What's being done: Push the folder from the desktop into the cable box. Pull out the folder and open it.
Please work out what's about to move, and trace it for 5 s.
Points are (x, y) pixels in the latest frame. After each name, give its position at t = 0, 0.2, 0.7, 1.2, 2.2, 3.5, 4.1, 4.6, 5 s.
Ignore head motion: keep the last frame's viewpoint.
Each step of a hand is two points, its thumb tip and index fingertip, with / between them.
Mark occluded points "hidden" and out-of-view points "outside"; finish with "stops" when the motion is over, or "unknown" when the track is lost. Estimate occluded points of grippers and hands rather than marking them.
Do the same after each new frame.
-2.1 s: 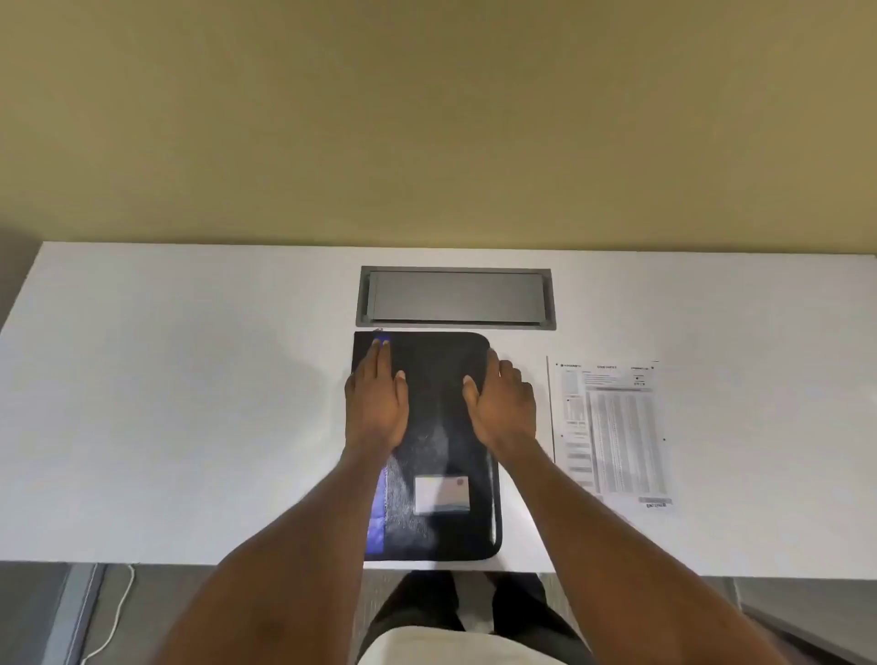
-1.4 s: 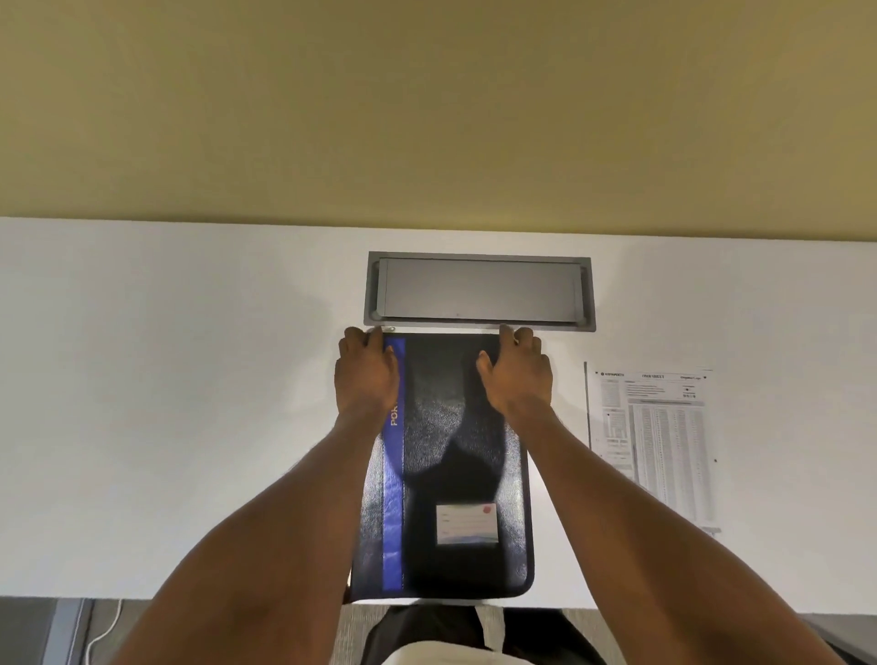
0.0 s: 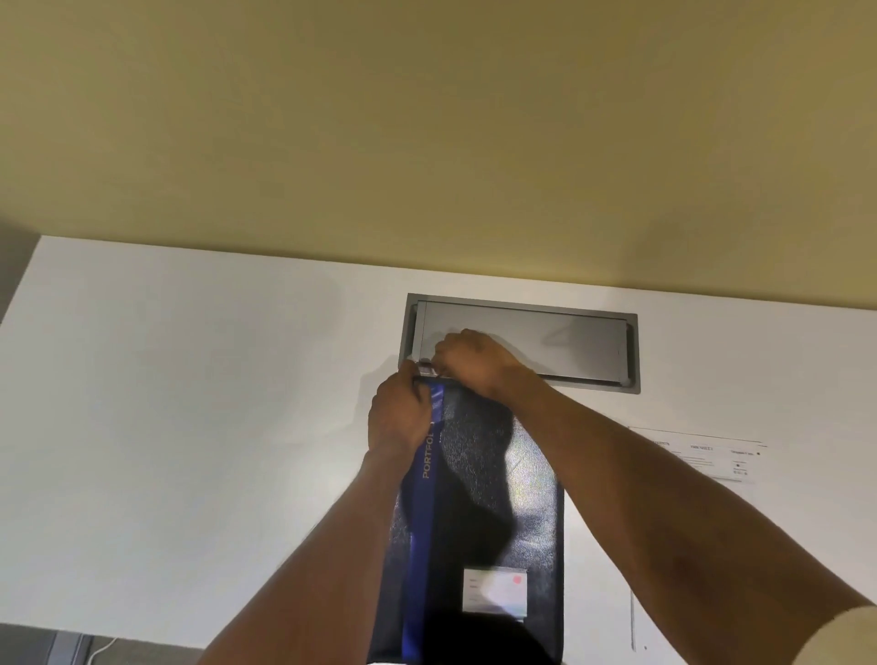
black zip portfolio folder with blue stripe: (473, 518) (473, 519) (475, 519) (473, 519) (471, 513) (472, 512) (473, 512) (478, 542) (472, 597)
left hand: (412, 379)/(418, 378) (422, 379)/(418, 381) (440, 381)/(421, 382) (440, 378)/(421, 380) outside/(532, 568) outside/(534, 579) outside/(541, 589) outside/(546, 627) (553, 657)/(496, 545)
right hand: (449, 370)/(451, 375) (485, 376)/(478, 377) (561, 385)/(557, 393) (585, 467)/(581, 475) (580, 515)/(573, 516) outside outside outside/(561, 651) outside

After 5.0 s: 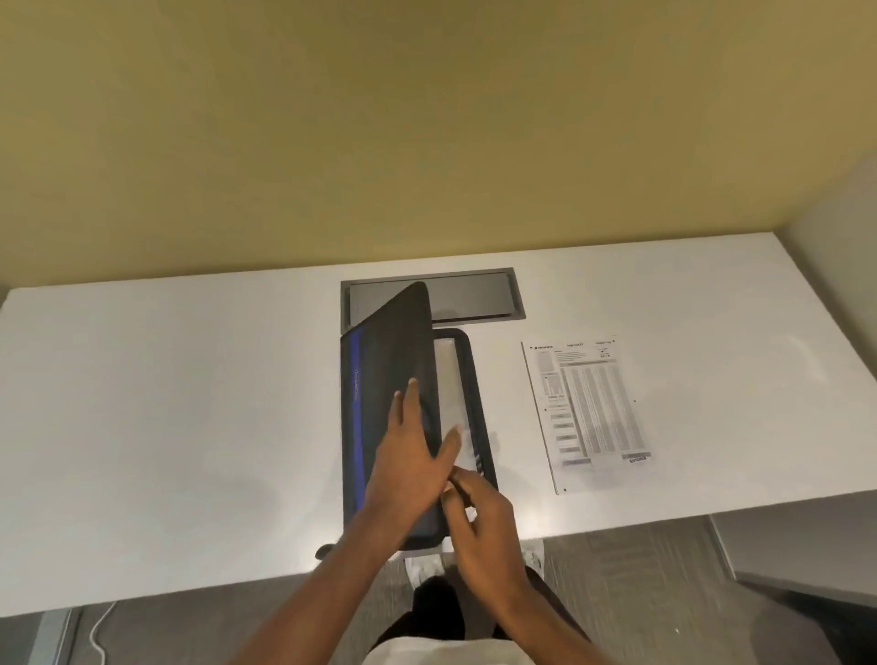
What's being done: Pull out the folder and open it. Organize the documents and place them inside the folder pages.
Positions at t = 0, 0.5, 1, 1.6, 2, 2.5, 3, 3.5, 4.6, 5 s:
black zip portfolio folder with blue stripe: (408, 425) (359, 440) (338, 452) (350, 447) (345, 446) (354, 442) stops
stack of printed answer sheets: (589, 411) (589, 411) (589, 411) (589, 411) (589, 411) (589, 411) (584, 411) (586, 414) (606, 371) (616, 325)
left hand: (460, 425)/(415, 377) (266, 444)/(275, 401) (192, 487)/(176, 472) (225, 517)/(218, 500) (295, 468)/(265, 448) (487, 407)/(463, 373) (560, 415)/(533, 388) (573, 401)/(536, 395) (563, 359)/(561, 346) (599, 335)/(590, 314)
right hand: (447, 480)/(432, 468) (447, 504)/(444, 451) (461, 504)/(453, 450) (464, 502)/(456, 446) (453, 470)/(453, 417) (558, 392)/(580, 355) (628, 402)/(645, 384) (628, 406)/(637, 395) (652, 356)/(635, 347) (662, 332)/(654, 329)

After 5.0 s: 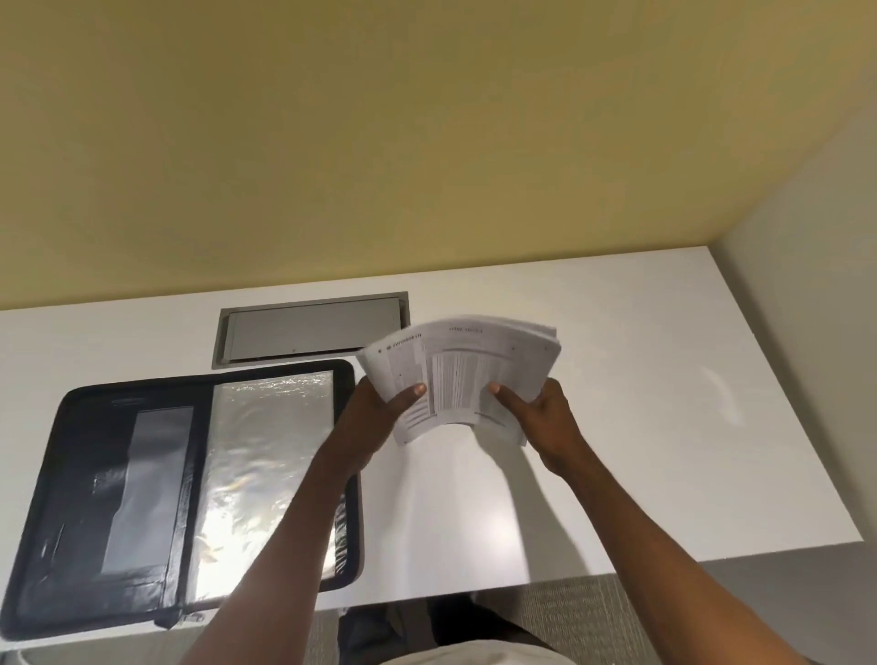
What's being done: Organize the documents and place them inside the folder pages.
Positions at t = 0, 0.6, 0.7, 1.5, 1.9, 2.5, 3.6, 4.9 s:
stack of printed answer sheets: (459, 373) (463, 416) (464, 415) (467, 416) (439, 411) (348, 419) (313, 340) (230, 306)
left hand: (422, 390)/(420, 364) (428, 423)/(424, 400) (429, 423)/(424, 400) (438, 435)/(428, 413) (401, 425)/(407, 413) (242, 409)/(241, 395) (229, 412)/(233, 399) (232, 396)/(239, 397)
right hand: (497, 386)/(493, 380) (479, 431)/(490, 406) (483, 430)/(491, 407) (481, 437)/(490, 418) (468, 432)/(465, 413) (376, 418)/(371, 411) (331, 351)/(334, 353) (266, 301)/(260, 304)

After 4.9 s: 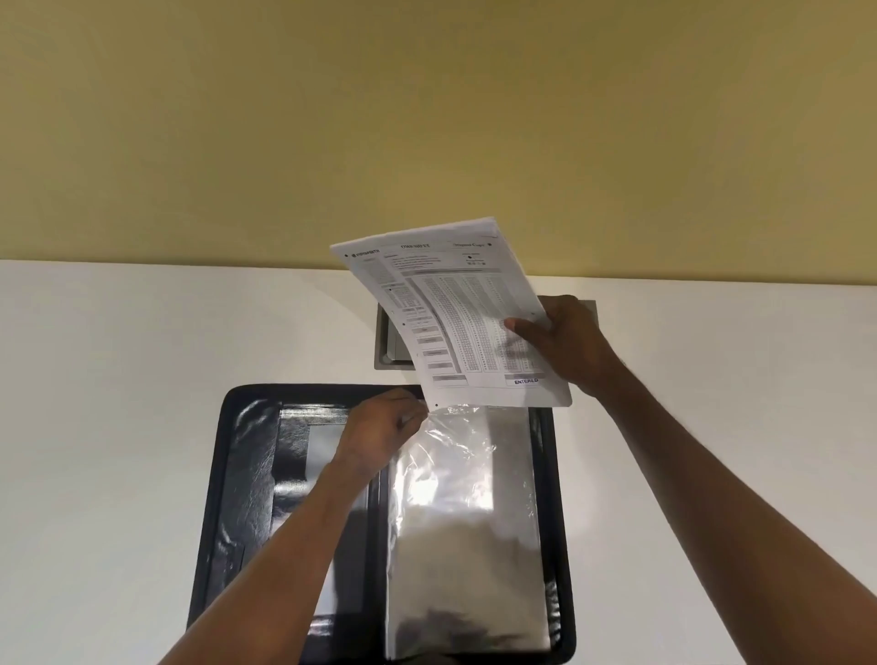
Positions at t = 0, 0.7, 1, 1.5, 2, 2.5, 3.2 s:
stack of printed answer sheets: (459, 318) (424, 315) (417, 318) (423, 326) (425, 333) (436, 342) (451, 357)
left hand: (422, 415)/(425, 414) (431, 417)/(434, 411) (472, 423)/(470, 416) (520, 442)/(520, 434) (524, 417)/(525, 416) (520, 414)/(527, 417) (509, 411)/(521, 408)
right hand: (511, 320)/(509, 325) (471, 319)/(464, 308) (456, 327)/(451, 314) (459, 328)/(450, 312) (459, 335)/(456, 318) (469, 347)/(469, 335) (500, 335)/(499, 339)

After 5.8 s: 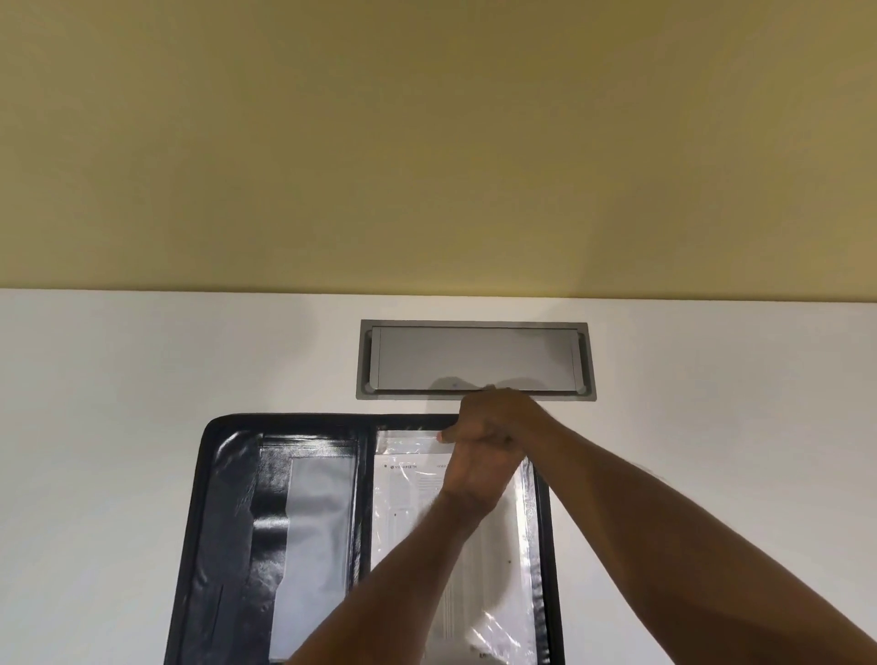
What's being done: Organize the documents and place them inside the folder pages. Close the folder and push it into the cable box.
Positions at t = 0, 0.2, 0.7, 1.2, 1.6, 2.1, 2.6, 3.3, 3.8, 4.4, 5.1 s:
black zip portfolio folder with blue stripe: (364, 546) (364, 546) (364, 546) (364, 546) (364, 546) (367, 553) (384, 553) (417, 607) (511, 635) (515, 560) (507, 548)
stack of printed answer sheets: (459, 562) (456, 566) (466, 589) (466, 589) (466, 589) (466, 589) (466, 589) (466, 589) (466, 589) hidden hidden
left hand: (551, 479)/(509, 465) (487, 480)/(496, 462) (405, 484)/(412, 448) (424, 495)/(436, 457) (427, 504)/(432, 457) (237, 519)/(209, 497) (236, 518)/(206, 510) (271, 533)/(258, 550) (430, 588)/(444, 543) (537, 649)/(530, 581) outside/(464, 641)
right hand: (436, 436)/(466, 431) (462, 437)/(488, 439) (513, 453)/(522, 446) (496, 518)/(495, 492) (486, 640)/(492, 592) (518, 653)/(530, 598) (540, 655)/(548, 598) outside/(485, 623) outside (622, 653)/(635, 591) (570, 664)/(576, 617)

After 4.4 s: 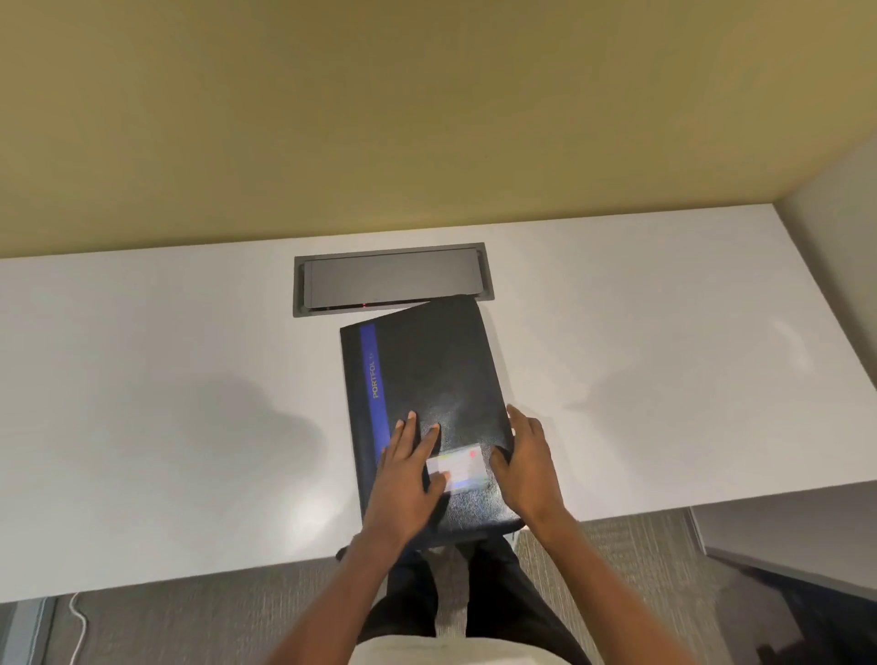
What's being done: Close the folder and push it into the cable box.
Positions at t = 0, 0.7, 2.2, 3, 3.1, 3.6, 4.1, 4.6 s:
left hand: (442, 470)/(433, 420) (387, 520)/(388, 480) (359, 575)/(346, 591) (502, 533)/(492, 452) (508, 531)/(497, 450) (506, 532)/(499, 456) (493, 543)/(484, 462) (476, 493)/(476, 473)
right hand: (497, 447)/(506, 404) (469, 477)/(474, 446) (441, 565)/(445, 573) (519, 528)/(518, 527) (520, 523)/(518, 525) (539, 483)/(540, 481) (510, 388)/(510, 387) (492, 319)/(490, 316)

